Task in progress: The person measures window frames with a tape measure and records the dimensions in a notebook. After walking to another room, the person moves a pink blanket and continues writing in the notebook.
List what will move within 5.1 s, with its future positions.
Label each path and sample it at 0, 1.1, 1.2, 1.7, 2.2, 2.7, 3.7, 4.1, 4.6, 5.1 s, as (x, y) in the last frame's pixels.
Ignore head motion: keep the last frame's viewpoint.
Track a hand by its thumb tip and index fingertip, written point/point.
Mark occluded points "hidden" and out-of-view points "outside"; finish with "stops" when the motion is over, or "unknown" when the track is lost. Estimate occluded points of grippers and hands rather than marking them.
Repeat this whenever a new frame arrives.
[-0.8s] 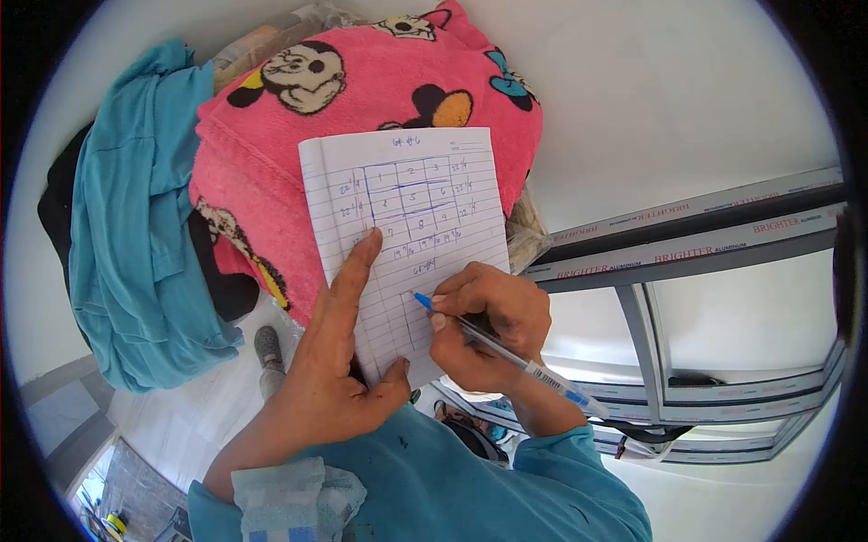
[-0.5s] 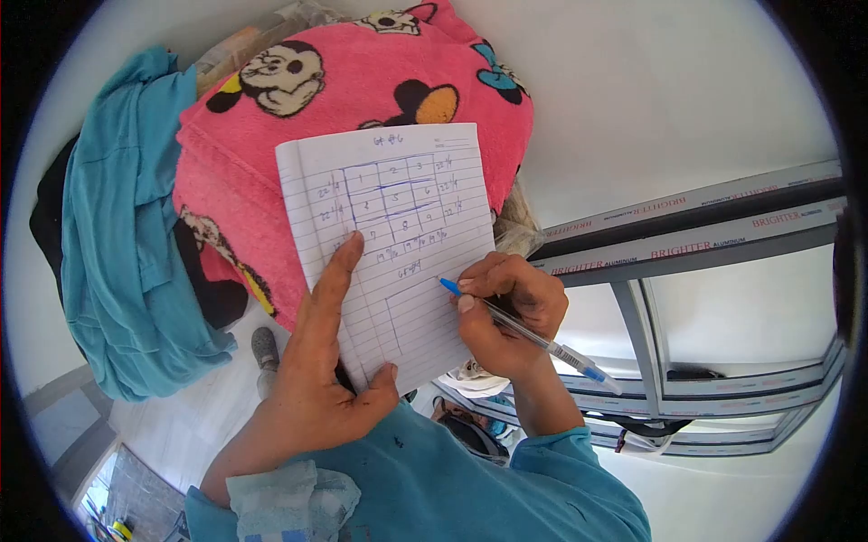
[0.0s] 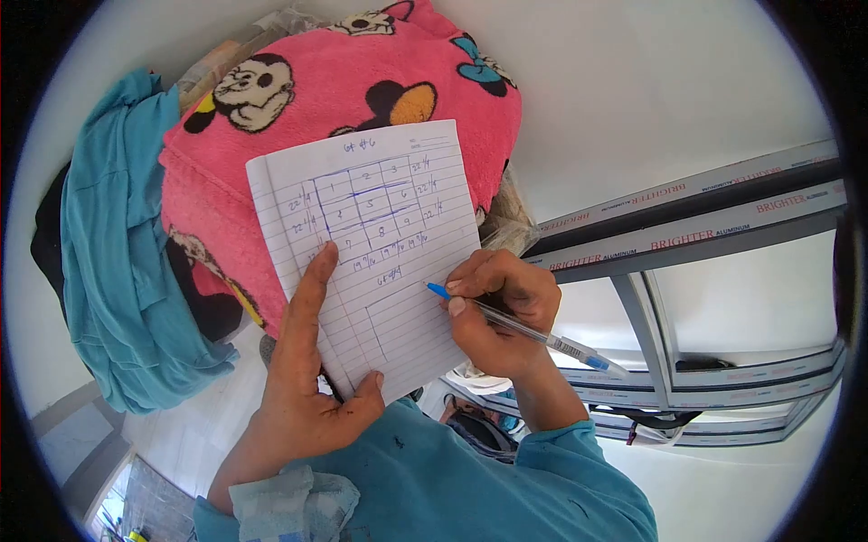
blue ballpoint pen: (528, 329) (526, 356) (529, 369) (497, 402) (532, 368) (510, 346) (495, 384) (483, 390) (499, 386) (509, 382)
right hand: (452, 305)/(461, 298) (465, 349)/(478, 342) (458, 361)/(469, 355) (434, 379)/(432, 369) (465, 345)/(466, 338) (433, 324)/(442, 316) (426, 360)/(433, 347) (413, 347)/(420, 342) (433, 352)/(440, 346) (444, 349)/(453, 345)

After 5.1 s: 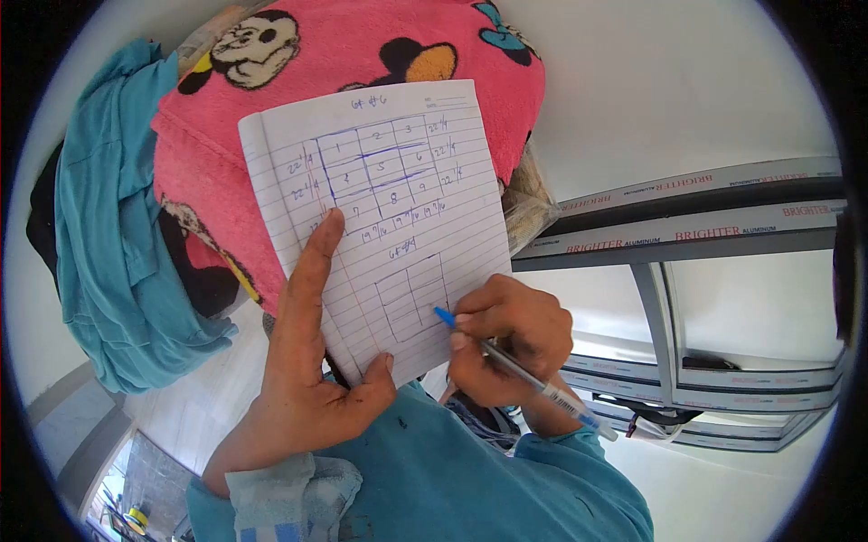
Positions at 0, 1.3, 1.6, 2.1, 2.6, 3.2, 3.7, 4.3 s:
lined notebook: (381, 224) (382, 234) (381, 230) (381, 228) (379, 225) (380, 226) (381, 225) (464, 202)
blue ballpoint pen: (526, 374) (536, 335) (518, 366) (537, 359) (536, 349) (514, 385) (530, 369) (524, 369)
left hand: (364, 359)/(326, 222) (366, 358)/(329, 223) (365, 359)/(327, 223) (363, 358)/(327, 221) (362, 358)/(327, 224) (367, 353)/(331, 218) (365, 357)/(330, 222) (401, 385)/(369, 162)
right hand: (456, 333)/(467, 330) (457, 295)/(467, 289) (434, 330)/(440, 328) (452, 325)/(461, 319) (453, 319)/(465, 310) (433, 346)/(438, 342) (456, 333)/(463, 330) (504, 347)/(492, 347)

